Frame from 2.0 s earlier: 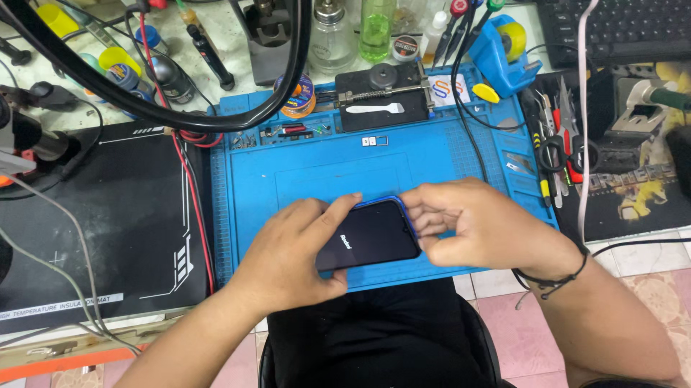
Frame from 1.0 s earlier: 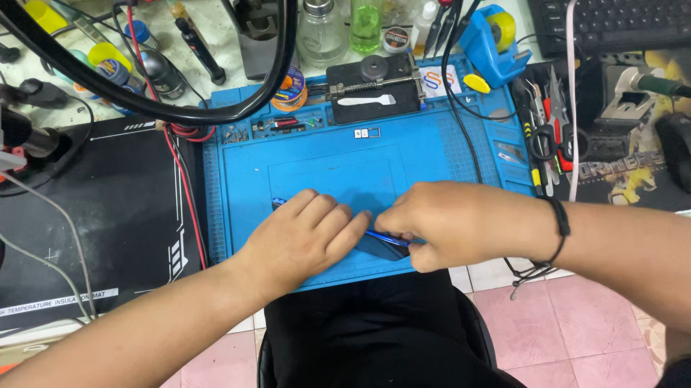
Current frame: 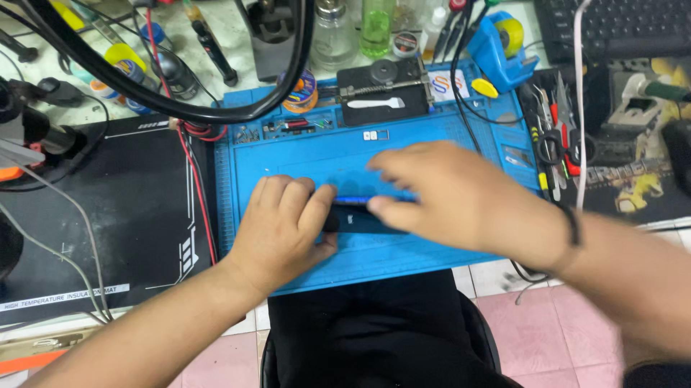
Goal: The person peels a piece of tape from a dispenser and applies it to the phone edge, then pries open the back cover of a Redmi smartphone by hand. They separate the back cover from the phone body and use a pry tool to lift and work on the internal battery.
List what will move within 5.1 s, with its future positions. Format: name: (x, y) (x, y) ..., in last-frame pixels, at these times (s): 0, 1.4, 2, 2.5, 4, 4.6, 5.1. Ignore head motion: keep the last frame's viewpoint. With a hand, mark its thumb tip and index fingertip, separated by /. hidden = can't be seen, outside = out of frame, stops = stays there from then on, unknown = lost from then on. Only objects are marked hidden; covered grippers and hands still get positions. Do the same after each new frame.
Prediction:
smartphone body with battery: (352, 219) (387, 208) (394, 211) (410, 223) (410, 250) (408, 257) (414, 243)
blue phone back cover: (352, 200) (373, 209) (375, 204) (363, 217) (339, 270) (343, 278) (270, 231)
left hand: (328, 232)/(331, 187) (375, 293)/(366, 240) (385, 268)/(370, 217) (379, 293)/(359, 231) (319, 370)/(335, 291) (318, 362)/(336, 306) (267, 290)/(264, 239)
right hand: (386, 207)/(387, 177) (372, 261)/(403, 159) (399, 249)/(382, 181) (421, 235)/(386, 210) (417, 249)/(376, 208) (416, 259)/(375, 217) (409, 244)/(384, 204)

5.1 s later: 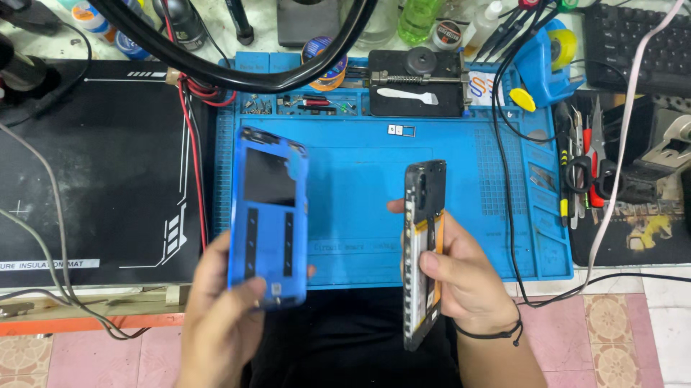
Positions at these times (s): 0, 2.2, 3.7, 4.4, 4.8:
smartphone body with battery: (424, 253) (418, 205) (374, 219) (388, 221) (390, 219)
blue phone back cover: (270, 219) (254, 211) stops
left hand: (259, 285)/(260, 225) outside (402, 273)/(374, 179) (416, 276)/(397, 197) (425, 280)/(402, 205)
right hand: (423, 256)/(395, 205) (401, 243)/(413, 158) (547, 173)/(538, 173) (528, 174)/(534, 160) (414, 236)/(420, 206)

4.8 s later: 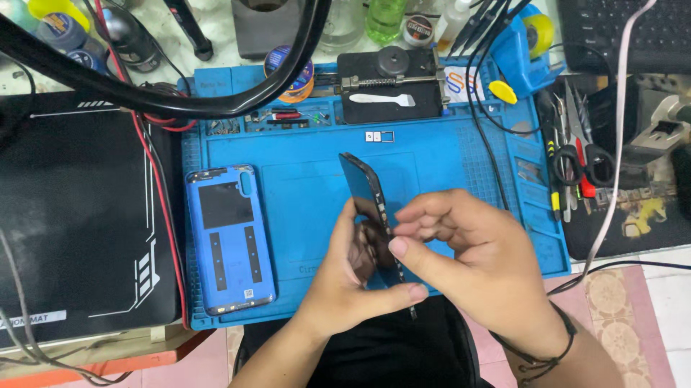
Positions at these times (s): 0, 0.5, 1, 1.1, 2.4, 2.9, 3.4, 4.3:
smartphone body with battery: (376, 232) (377, 233) (379, 235) (379, 234) (346, 240) (355, 233) (384, 236) (371, 238)
left hand: (418, 293)/(388, 215) (424, 296)/(390, 218) (425, 296)/(392, 218) (426, 295)/(394, 220) (364, 283)/(397, 236) (335, 237)/(393, 234) (368, 301)/(309, 222) (358, 276)/(323, 213)
right hand: (402, 248)/(405, 216) (408, 255)/(415, 225) (411, 253)/(416, 223) (411, 253)/(417, 223) (419, 228)/(423, 207) (366, 302)/(372, 197) (418, 274)/(375, 200) (614, 251)/(613, 236)

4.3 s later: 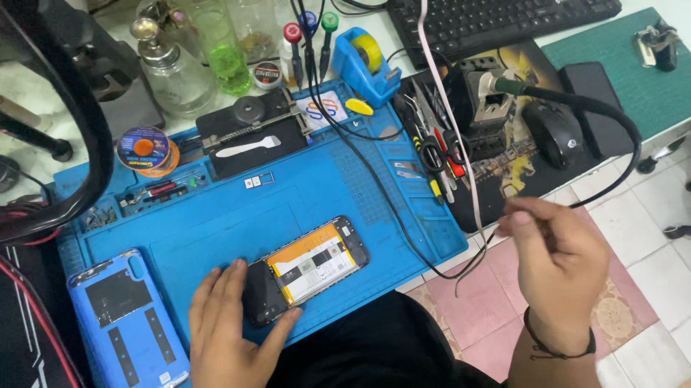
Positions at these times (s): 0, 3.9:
smartphone body with battery: (303, 269) (120, 276)
right hand: (493, 216)/(491, 203) (101, 205)/(100, 182)

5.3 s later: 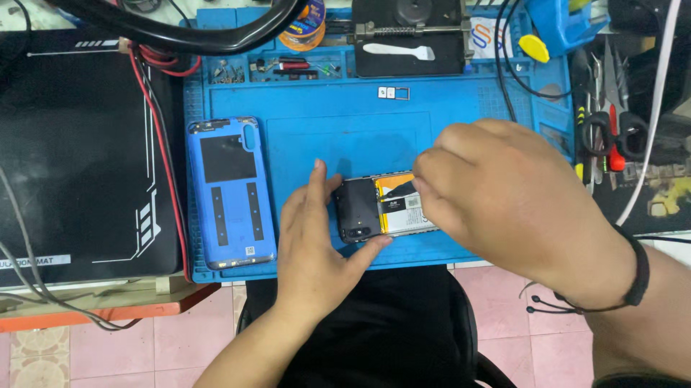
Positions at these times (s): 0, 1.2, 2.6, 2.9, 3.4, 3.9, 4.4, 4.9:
thin dark screwdriver / pry tool: (404, 189) hidden (423, 165) (397, 170) (390, 172) (382, 174) (389, 162) (388, 159)
left hand: (383, 242)/(310, 164) (386, 241)/(349, 182) (394, 241)/(332, 167) (394, 241)/(333, 168) (395, 242)/(359, 199) (394, 245)/(326, 171) (393, 243)/(291, 164) (394, 242)/(300, 161)
right hand: (419, 192)/(428, 180) (403, 217)/(396, 186) (429, 165)/(443, 154) (405, 172)/(428, 160) (379, 184)/(377, 151) (416, 183)/(398, 158) (380, 179)/(391, 157) (381, 169)/(394, 154)

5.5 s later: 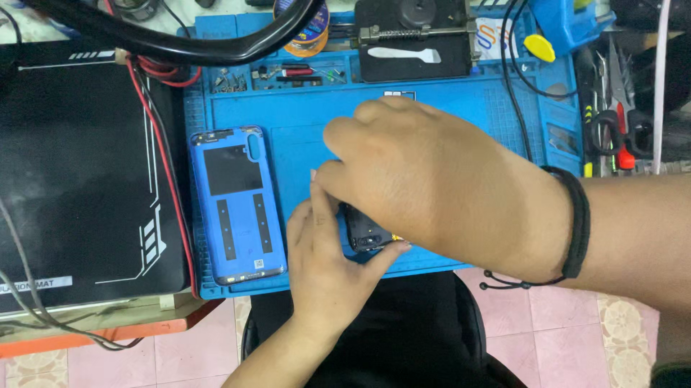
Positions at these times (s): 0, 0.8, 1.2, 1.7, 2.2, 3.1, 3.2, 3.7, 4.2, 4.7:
smartphone body with battery: (375, 232) (393, 220) (403, 214) (386, 220) (379, 224) (366, 232) (367, 226) (360, 239) (356, 253) (366, 241)
left hand: (406, 246)/(310, 172) (405, 247)/(313, 169) (404, 249)/(315, 170) (404, 247)/(313, 170) (395, 241)/(318, 171) stops
right hand: (371, 199)/(352, 176) (373, 186)/(376, 162) (400, 205)/(395, 184) (384, 223)/(395, 206) (387, 248)/(340, 212) (376, 238)/(380, 222) (373, 233)/(389, 216) (392, 230)/(374, 212) (395, 247)/(353, 227) (381, 243)/(344, 217)

